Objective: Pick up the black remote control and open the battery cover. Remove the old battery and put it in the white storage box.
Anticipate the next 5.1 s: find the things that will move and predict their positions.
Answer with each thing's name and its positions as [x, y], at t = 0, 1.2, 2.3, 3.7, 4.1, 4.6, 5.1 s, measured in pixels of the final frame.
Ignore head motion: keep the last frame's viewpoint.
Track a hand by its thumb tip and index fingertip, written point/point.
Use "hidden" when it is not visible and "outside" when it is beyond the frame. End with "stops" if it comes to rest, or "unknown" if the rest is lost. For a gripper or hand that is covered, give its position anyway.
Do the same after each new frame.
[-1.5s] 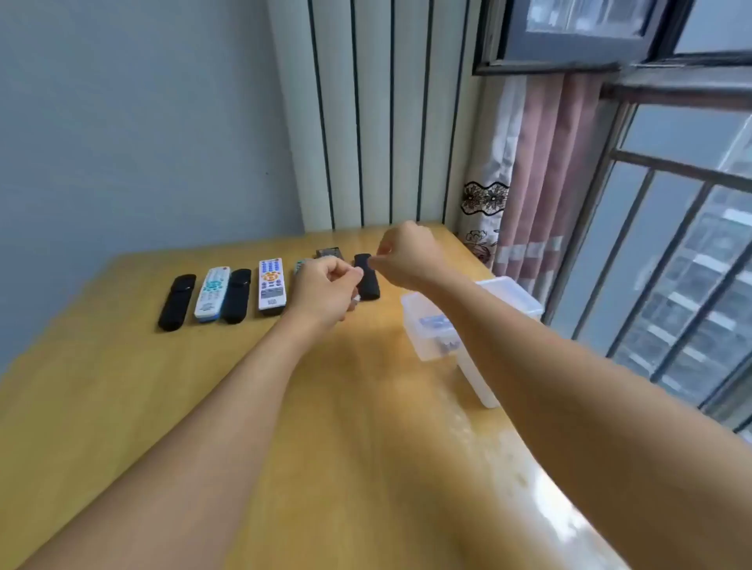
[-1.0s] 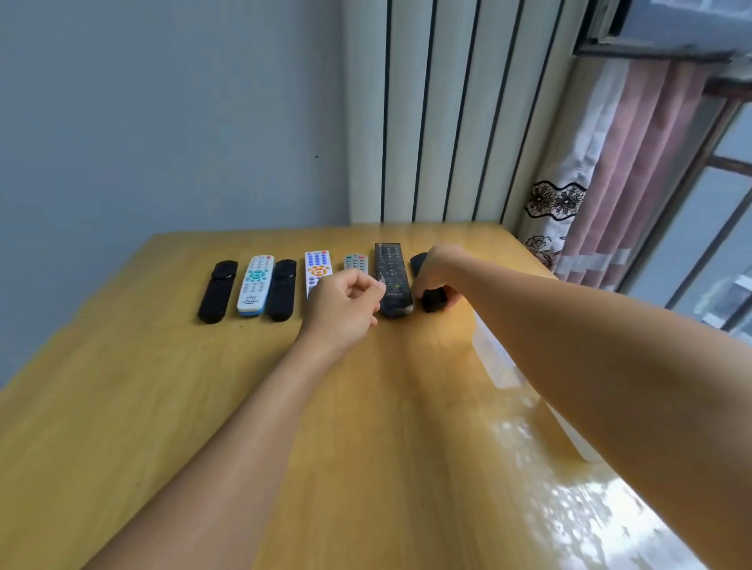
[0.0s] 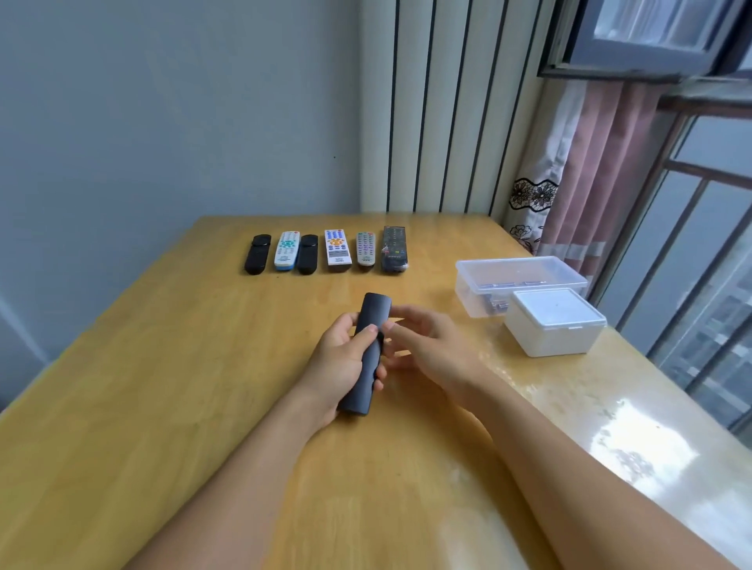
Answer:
slim black remote control: [367, 353] [379, 345] [386, 331] [381, 349] [379, 350] stops
black battery cover: [376, 309] [426, 311] [417, 334] stops
old purple battery: hidden [376, 304] [391, 309] [431, 313] hidden hidden hidden
left hand: [375, 325]/[382, 326] [394, 308]/[394, 319] [394, 316]/[394, 330] [384, 317]/[398, 331] [380, 310]/[398, 330] [384, 323]/[395, 334] [384, 322]/[395, 332]
right hand: [384, 324]/[375, 318] [433, 295]/[432, 304] [404, 298]/[402, 305] [425, 305]/[411, 294] [397, 321]/[401, 295] [383, 329]/[406, 321] [391, 313]/[396, 319]

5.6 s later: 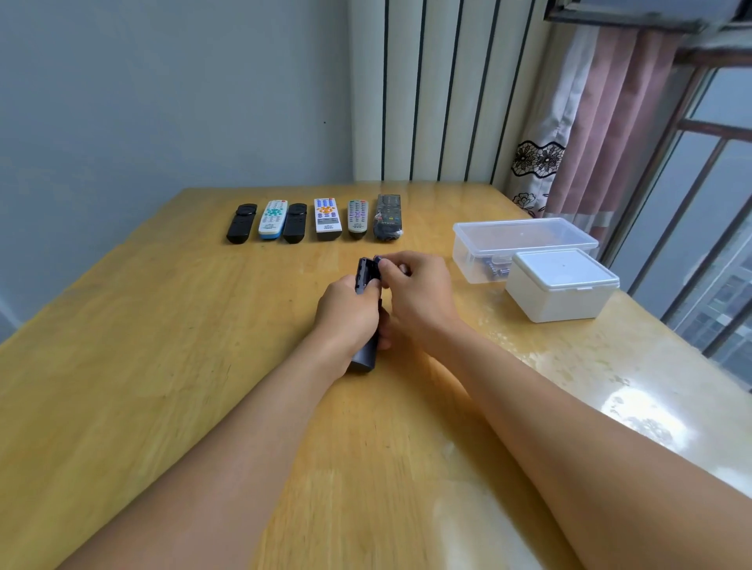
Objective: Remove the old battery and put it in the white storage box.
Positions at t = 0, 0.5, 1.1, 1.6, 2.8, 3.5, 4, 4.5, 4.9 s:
slim black remote control: [367, 315] [389, 313] [390, 312] [369, 296] [235, 291] [240, 285] [231, 294] [164, 280] [370, 301]
old purple battery: hidden [486, 265] hidden hidden hidden hidden hidden [295, 293] [295, 293]
old purple battery: [378, 261] [473, 234] hidden hidden hidden hidden hidden [301, 292] [301, 292]
white lidded storage box: [562, 284] [562, 284] [562, 284] [520, 295] [299, 262] [316, 288] [314, 294] [283, 300] [279, 300]
left hand: [375, 278]/[381, 291] [403, 277]/[414, 288] [407, 279]/[414, 290] [409, 277]/[405, 269] [288, 264]/[291, 265] [309, 322]/[285, 259] [306, 318]/[269, 268] [253, 225]/[215, 258] [383, 276]/[372, 243]
right hand: [385, 259]/[376, 264] [468, 229]/[464, 225] [535, 243]/[596, 269] [505, 283]/[536, 279] [314, 222]/[336, 250] [362, 219]/[358, 228] [311, 270]/[298, 274] [291, 269]/[278, 272] [463, 258]/[477, 198]

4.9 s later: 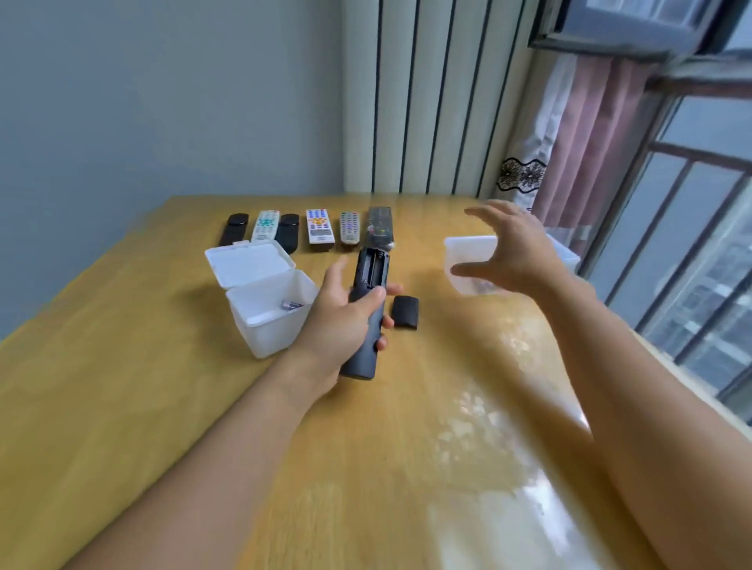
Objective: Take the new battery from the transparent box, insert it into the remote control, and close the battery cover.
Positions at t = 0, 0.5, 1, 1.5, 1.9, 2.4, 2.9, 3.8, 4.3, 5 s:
slim black remote control: [367, 314] [406, 299] [443, 296] [440, 294] [443, 288] [446, 288] [452, 287] [440, 288] [347, 325] [341, 329]
transparent lidded battery box: [508, 263] [508, 271] [515, 275] [524, 287] stops
new red and black battery: hidden hidden hidden hidden hidden hidden hidden [528, 242] [385, 282] [371, 283]
new red and black battery: hidden hidden hidden hidden hidden hidden hidden [528, 255] [407, 301] [386, 301]
left hand: [380, 290]/[368, 257] [454, 295]/[424, 273] [488, 299]/[465, 279] [464, 278]/[455, 263] [466, 281]/[461, 269] [476, 296]/[475, 251] [488, 297]/[480, 238] [470, 283]/[455, 275] [345, 276]/[377, 321] [364, 303]/[375, 284]
right hand: [454, 272]/[468, 215] [523, 273]/[518, 260] [489, 283]/[487, 261] [557, 197]/[584, 205] [578, 225]/[573, 247] [562, 295]/[553, 269] [559, 293]/[534, 276] [539, 241]/[537, 234] [401, 279]/[394, 276] [386, 275]/[387, 272]

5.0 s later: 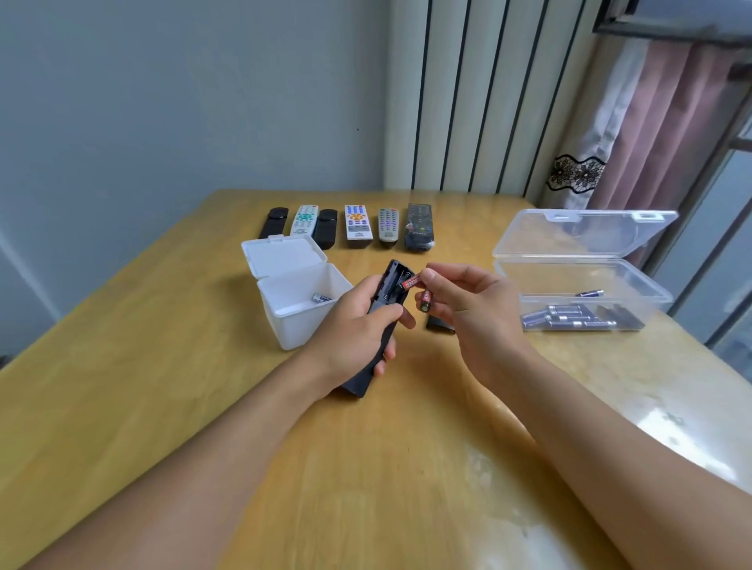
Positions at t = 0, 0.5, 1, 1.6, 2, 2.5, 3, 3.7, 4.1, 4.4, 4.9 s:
slim black remote control: [377, 329] [384, 328] [384, 328] [395, 344] [397, 341] [402, 338] [387, 323] [385, 322] [391, 324] [398, 326] [393, 330]
new red and black battery: [410, 282] [405, 284] [402, 270] [423, 289] [414, 284] [391, 285] [375, 270] [381, 266] [393, 266] [400, 267] [393, 276]
new red and black battery: [425, 302] [414, 302] [445, 298] [448, 304] [449, 308] [451, 314] [425, 295] [397, 273] [405, 272] [411, 268] [403, 277]
left hand: [402, 303]/[414, 284] [404, 289]/[418, 288] [404, 279]/[420, 291] [426, 295]/[441, 300] [414, 287]/[426, 305] [454, 310]/[417, 299] [430, 310]/[396, 280] [395, 279]/[406, 285] [399, 274]/[409, 289] [404, 275]/[417, 288] [405, 287]/[414, 297]
right hand: [427, 274]/[428, 272] [418, 270]/[418, 265] [439, 281]/[424, 265] [423, 271]/[413, 281] [479, 245]/[430, 267] [431, 292]/[432, 259] [423, 278]/[409, 247] [414, 277]/[409, 268] [405, 299]/[401, 285] [411, 288]/[411, 283] [428, 325]/[432, 304]

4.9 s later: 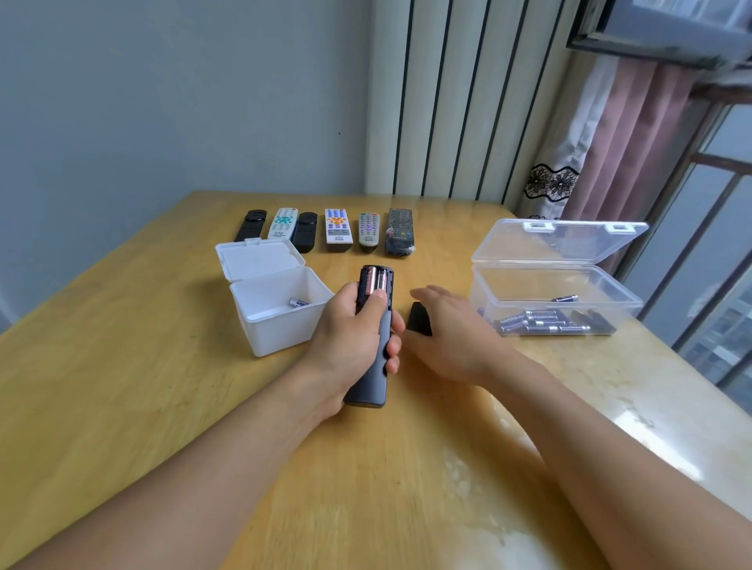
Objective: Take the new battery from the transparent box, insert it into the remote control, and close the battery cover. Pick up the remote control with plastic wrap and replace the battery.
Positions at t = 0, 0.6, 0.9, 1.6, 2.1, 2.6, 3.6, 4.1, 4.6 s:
slim black remote control: [371, 336] [382, 341] [382, 342] [383, 334] [390, 336] [395, 334] [399, 286] [422, 211] [425, 238]
black battery cover: [419, 320] [414, 287] [418, 290] [414, 283] [421, 282] [420, 280] hidden hidden hidden
old purple battery: [296, 303] [296, 303] [296, 303] [296, 303] [296, 303] [296, 303] [296, 303] [296, 303] [261, 304]
old purple battery: [302, 303] [302, 303] [302, 303] [302, 303] [302, 303] [302, 303] [302, 303] [302, 303] [267, 305]
white lidded storage box: [280, 309] [280, 309] [280, 309] [280, 309] [280, 309] [280, 309] [280, 309] [280, 309] [250, 310]
left hand: [384, 292]/[393, 302] [385, 294]/[417, 316] [395, 300]/[423, 319] [388, 294]/[420, 303] [398, 288]/[431, 310] [412, 294]/[431, 307] [387, 307]/[379, 309] [261, 283]/[214, 239] [182, 291]/[171, 247]
right hand: [407, 330]/[411, 309] [397, 317]/[408, 260] [403, 322]/[409, 266] [403, 308]/[408, 252] [416, 290]/[400, 253] [415, 291]/[403, 248] [445, 274]/[441, 253] [435, 226]/[427, 228] [431, 239]/[428, 238]

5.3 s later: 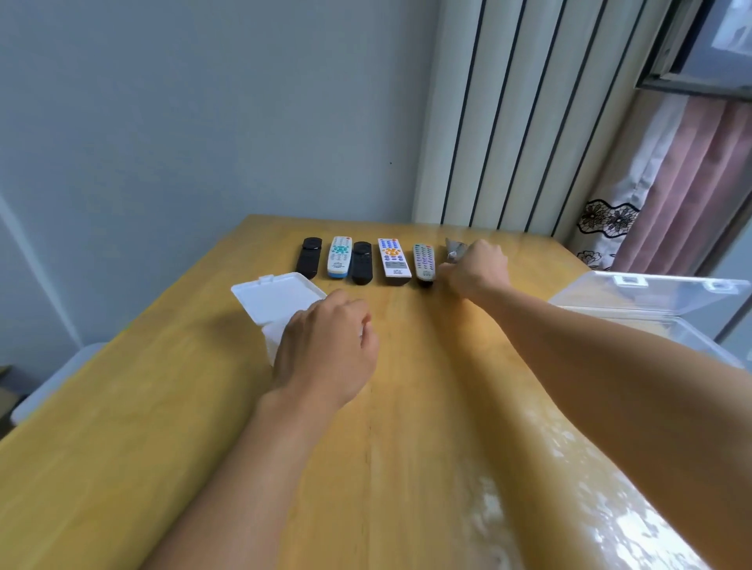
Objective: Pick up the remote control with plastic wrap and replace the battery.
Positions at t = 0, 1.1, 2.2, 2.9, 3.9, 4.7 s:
plastic-wrapped black remote control: [457, 261] [469, 434] [451, 428] [438, 417] stops
glossy black battery cover: hidden [501, 353] [489, 365] [473, 360] [485, 357] [510, 411]
left hand: [363, 313]/[368, 318] [496, 382]/[510, 389] [465, 366]/[479, 385] [455, 355]/[466, 368] [484, 349]/[476, 365] [472, 367]/[488, 357]
right hand: [444, 265]/[463, 271] [490, 348]/[498, 320] [482, 386]/[477, 345] [467, 383]/[471, 340] [487, 364]/[464, 349] [475, 364]/[485, 334]

